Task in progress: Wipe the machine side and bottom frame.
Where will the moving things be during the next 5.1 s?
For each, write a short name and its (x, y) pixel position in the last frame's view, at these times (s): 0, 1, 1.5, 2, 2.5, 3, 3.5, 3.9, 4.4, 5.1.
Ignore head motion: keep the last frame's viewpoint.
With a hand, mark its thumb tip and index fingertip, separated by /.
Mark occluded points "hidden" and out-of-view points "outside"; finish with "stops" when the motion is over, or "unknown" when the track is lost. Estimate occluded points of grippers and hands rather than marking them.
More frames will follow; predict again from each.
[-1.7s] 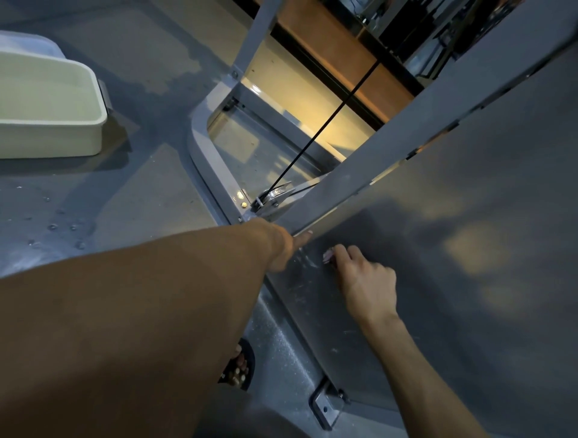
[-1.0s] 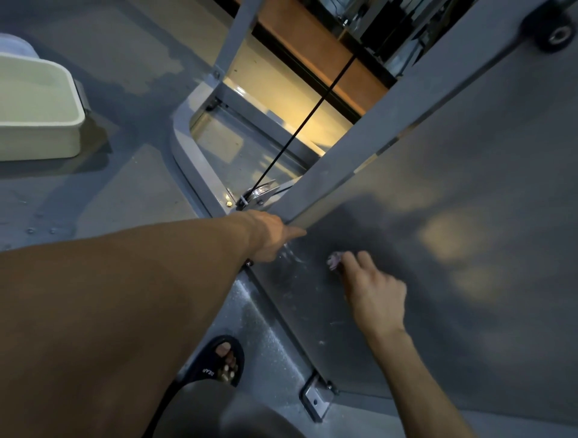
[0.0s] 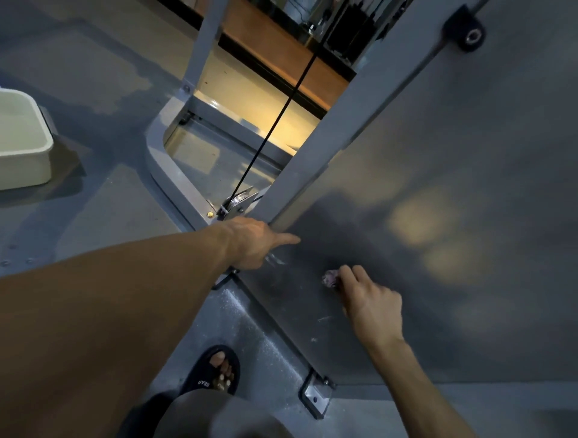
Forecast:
small purple cleaning cloth: (331, 279) (347, 285) (415, 264) (322, 290) (308, 264) (335, 293) (402, 299) (333, 315) (424, 314) (418, 331)
left hand: (261, 246)/(302, 230) (294, 254)/(340, 237) (313, 260)/(359, 247) (287, 254)/(293, 261) (269, 259)/(277, 266) (283, 259)/(291, 268) (290, 263)/(296, 275) (291, 264)/(295, 275) (314, 294)/(314, 304) (323, 299)/(323, 308)
right hand: (351, 309)/(349, 287) (356, 302)/(366, 291) (425, 280)/(435, 278) (325, 315)/(332, 301) (313, 285)/(315, 278) (335, 324)/(343, 307) (411, 316)/(418, 313) (331, 342)/(336, 330) (439, 329)/(437, 325) (426, 348)/(436, 347)

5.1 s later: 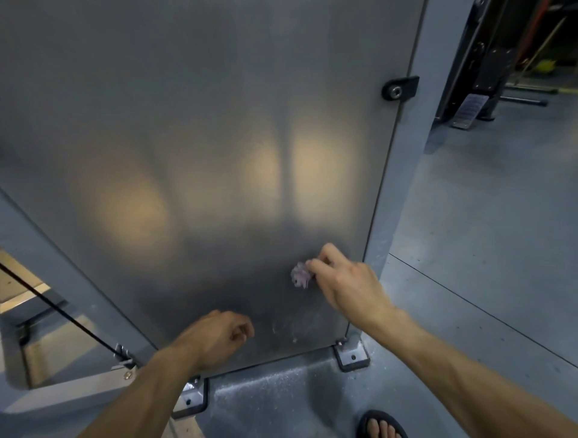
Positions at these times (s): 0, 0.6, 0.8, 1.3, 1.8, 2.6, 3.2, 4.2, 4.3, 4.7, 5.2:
small purple cleaning cloth: (302, 275) (315, 318) (323, 285) (328, 309) (343, 245) (334, 344) (309, 339) (98, 408) (95, 411) (107, 414) (139, 362)
left hand: (240, 334)/(250, 336) (253, 332)/(262, 333) (259, 328)/(269, 330) (271, 327)/(279, 329) (279, 325)/(288, 326) (255, 336)/(267, 335) (124, 418)/(143, 410) (104, 418)/(119, 403) (97, 425)/(105, 413) (114, 405)/(114, 416) (156, 355)/(149, 373)
right hand: (320, 275)/(318, 270) (338, 339)/(329, 324) (337, 282)/(336, 280) (345, 318)/(341, 307) (364, 243)/(359, 237) (348, 344)/(346, 340) (316, 330)/(316, 324) (124, 420)/(124, 423) (143, 419)/(152, 410) (198, 354)/(200, 356) (227, 370)/(233, 370)

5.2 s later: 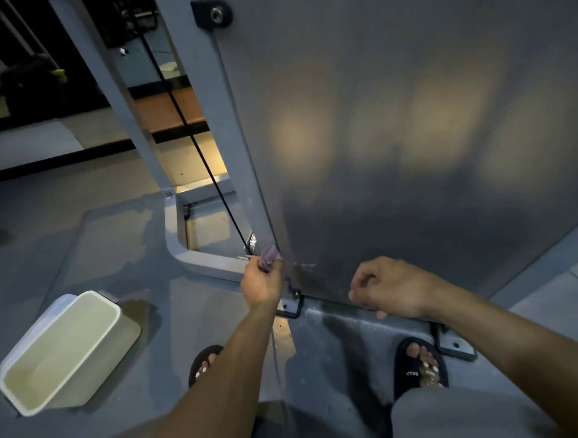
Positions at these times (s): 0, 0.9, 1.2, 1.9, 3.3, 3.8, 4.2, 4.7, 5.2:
small purple cleaning cloth: (268, 258) (298, 267) (299, 278) (295, 272) (299, 294) (302, 306) (302, 301) (304, 303) (305, 297)
left hand: (281, 259)/(273, 270) (292, 261)/(294, 266) (295, 275)/(297, 275) (290, 267)/(291, 268) (297, 292)/(298, 294) (305, 304)/(303, 310) (302, 299)/(301, 299) (302, 304)/(303, 305) (307, 296)/(309, 300)
right hand: (349, 295)/(354, 298) (346, 303)/(350, 307) (339, 304)/(343, 306) (346, 309)/(348, 287) (349, 310)/(341, 283) (357, 310)/(350, 287) (345, 308)/(338, 286) (347, 287)/(330, 278) (365, 247)/(331, 211)

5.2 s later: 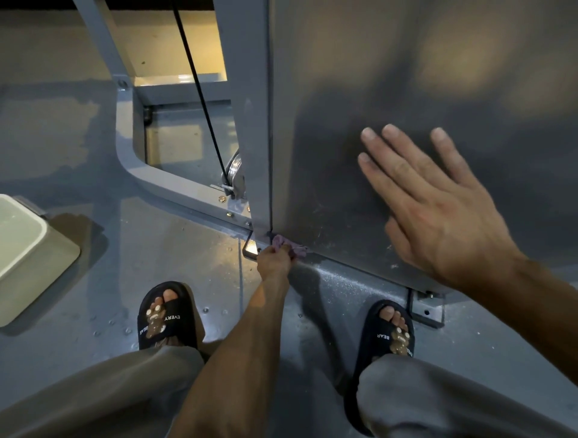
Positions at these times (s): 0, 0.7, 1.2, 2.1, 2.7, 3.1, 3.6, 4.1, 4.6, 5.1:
small purple cleaning cloth: (286, 246) (281, 241) (298, 227) (310, 201) (325, 180) (319, 229) (340, 189) (335, 233) (354, 222) (375, 209)
left hand: (289, 245)/(291, 249) (275, 239)/(278, 241) (292, 227)/(295, 235) (317, 207)/(312, 198) (324, 185)/(321, 178) (316, 234)/(318, 232) (324, 198)/(334, 186) (324, 239)/(329, 235) (336, 228)/(348, 222) (353, 216)/(368, 208)
right hand: (402, 207)/(374, 144) (400, 205)/(369, 143) (399, 208)/(367, 146) (419, 180)/(391, 143) (415, 178)/(387, 146) (410, 180)/(383, 147) (413, 180)/(383, 149) (414, 180)/(381, 150) (415, 181)/(382, 153) (450, 179)/(405, 163)

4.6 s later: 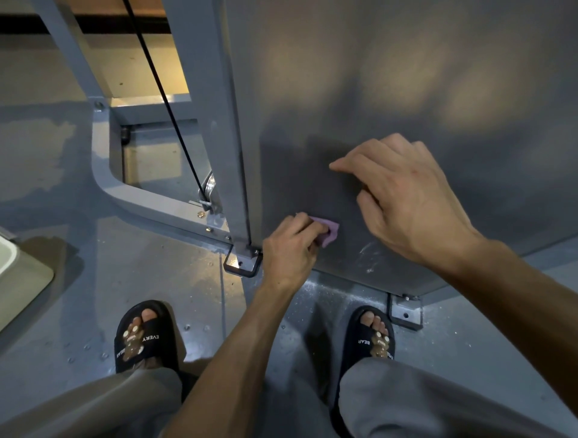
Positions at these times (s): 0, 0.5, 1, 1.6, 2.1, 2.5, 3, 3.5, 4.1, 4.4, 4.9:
small purple cleaning cloth: (325, 230) (342, 218) (335, 255) (363, 242) (378, 244) (384, 259) (408, 241) (386, 273) (419, 269) (412, 278) (440, 271)
left hand: (309, 237)/(320, 230) (322, 225)/(335, 217) (318, 267)/(332, 260) (342, 245)/(355, 244) (358, 249)/(372, 245) (361, 267)/(376, 263) (388, 244)/(402, 241) (364, 281)/(381, 277) (393, 279)/(411, 276) (389, 285)/(407, 283) (415, 282)/(438, 276)
right hand: (369, 190)/(339, 166) (397, 187)/(360, 174) (436, 186)/(402, 184) (445, 184)/(409, 180) (448, 185)/(410, 184) (447, 184)/(408, 185) (456, 189)/(416, 189) (471, 194)/(427, 194) (497, 205)/(447, 203) (491, 239)/(451, 233) (545, 231)/(500, 224)

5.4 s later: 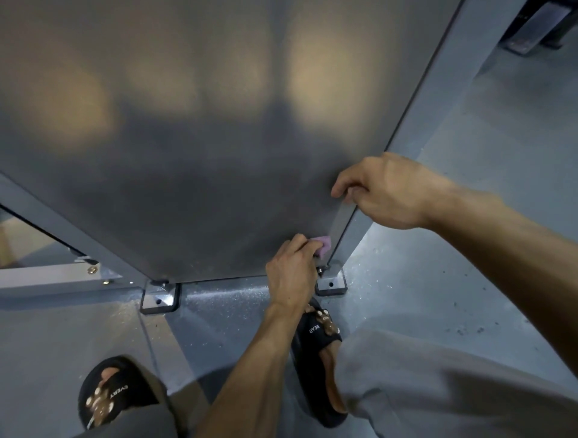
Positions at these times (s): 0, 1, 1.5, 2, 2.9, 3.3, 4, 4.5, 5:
small purple cleaning cloth: (322, 247) (328, 267) (272, 308) (145, 316) (275, 322) (307, 298) (307, 280) (329, 275) (335, 280)
left hand: (306, 264)/(319, 249) (320, 268)/(326, 261) (273, 311)/(269, 305) (159, 322)/(142, 315) (200, 248)/(241, 231) (222, 242)/(258, 205) (240, 239)/(278, 211) (240, 239)/(279, 219) (244, 235)/(277, 218)
right hand: (355, 184)/(331, 192) (357, 189)/(333, 197) (331, 246)/(306, 252) (162, 336)/(161, 340) (280, 327)/(281, 327) (306, 299)/(303, 297) (308, 281)/(308, 278) (334, 266)/(335, 269) (346, 279)/(341, 278)

